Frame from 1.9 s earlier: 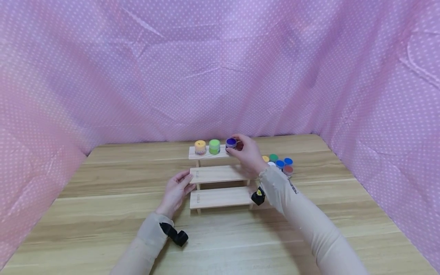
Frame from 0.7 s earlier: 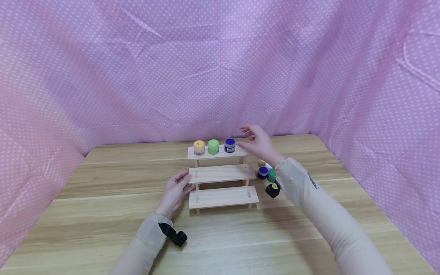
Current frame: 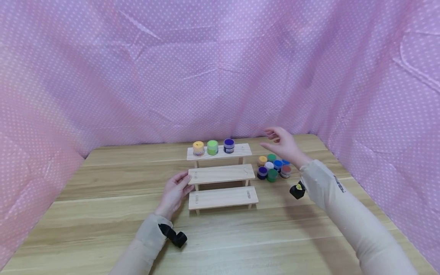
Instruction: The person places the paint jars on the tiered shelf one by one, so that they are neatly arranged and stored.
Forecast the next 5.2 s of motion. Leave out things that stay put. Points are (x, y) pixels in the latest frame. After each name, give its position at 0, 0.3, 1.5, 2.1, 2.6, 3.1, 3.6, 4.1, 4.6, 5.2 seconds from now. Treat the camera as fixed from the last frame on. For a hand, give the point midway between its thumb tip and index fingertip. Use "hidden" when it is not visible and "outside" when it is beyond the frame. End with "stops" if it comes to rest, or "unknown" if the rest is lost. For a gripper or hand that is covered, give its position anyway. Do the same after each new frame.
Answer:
right hand: (262, 138) (271, 144) (283, 163) (285, 167) (284, 171) (285, 171) (285, 172) (288, 168) (289, 167) (283, 164)

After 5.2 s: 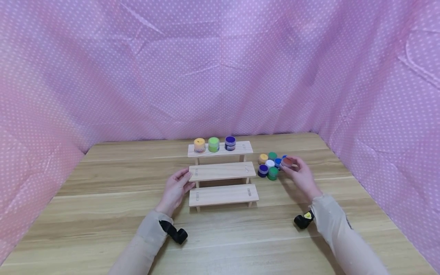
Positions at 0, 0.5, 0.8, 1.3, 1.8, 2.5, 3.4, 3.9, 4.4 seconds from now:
reddish brown paint jar: (287, 163) (280, 161) (273, 156) (261, 145) (252, 139) (245, 142) stops
right hand: (284, 163) (277, 160) (271, 155) (258, 144) (249, 138) (243, 142) (242, 141) (241, 140) (248, 137)

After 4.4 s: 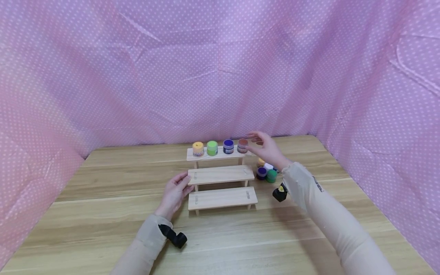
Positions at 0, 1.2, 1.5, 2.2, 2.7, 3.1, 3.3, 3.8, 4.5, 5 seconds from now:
right hand: (246, 140) (276, 150) (277, 154) (279, 165) (277, 170) (271, 173) (269, 173) (268, 175) stops

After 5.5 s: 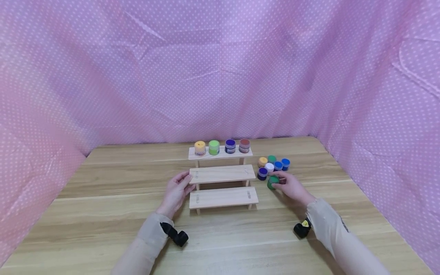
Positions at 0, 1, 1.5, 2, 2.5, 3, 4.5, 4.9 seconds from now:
dark green paint jar: (273, 183) (262, 167) (249, 167) (239, 167) (227, 167) (212, 169) (199, 173) (199, 173)
right hand: (270, 180) (261, 164) (247, 165) (237, 165) (223, 166) (207, 168) (194, 173) (193, 172)

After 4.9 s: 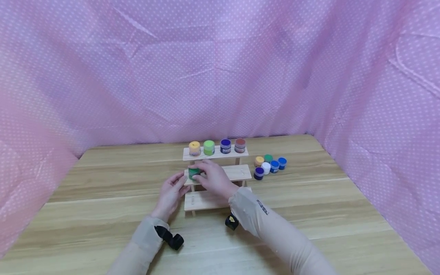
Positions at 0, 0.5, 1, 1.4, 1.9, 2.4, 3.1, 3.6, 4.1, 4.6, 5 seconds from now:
right hand: (188, 173) (188, 172) (190, 170) (201, 166) (228, 160) (263, 157) (280, 159) (281, 161) (279, 164) stops

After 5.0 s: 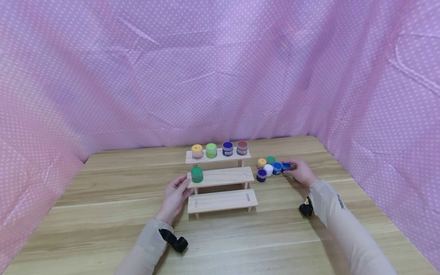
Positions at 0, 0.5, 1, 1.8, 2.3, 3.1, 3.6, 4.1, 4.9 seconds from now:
blue paint jar: (286, 167) (286, 169) (286, 173) (284, 171) (272, 171) (248, 172) (231, 172) (218, 173) (212, 173)
right hand: (283, 167) (284, 169) (286, 171) (283, 170) (271, 171) (246, 171) (229, 171) (215, 172) (207, 172)

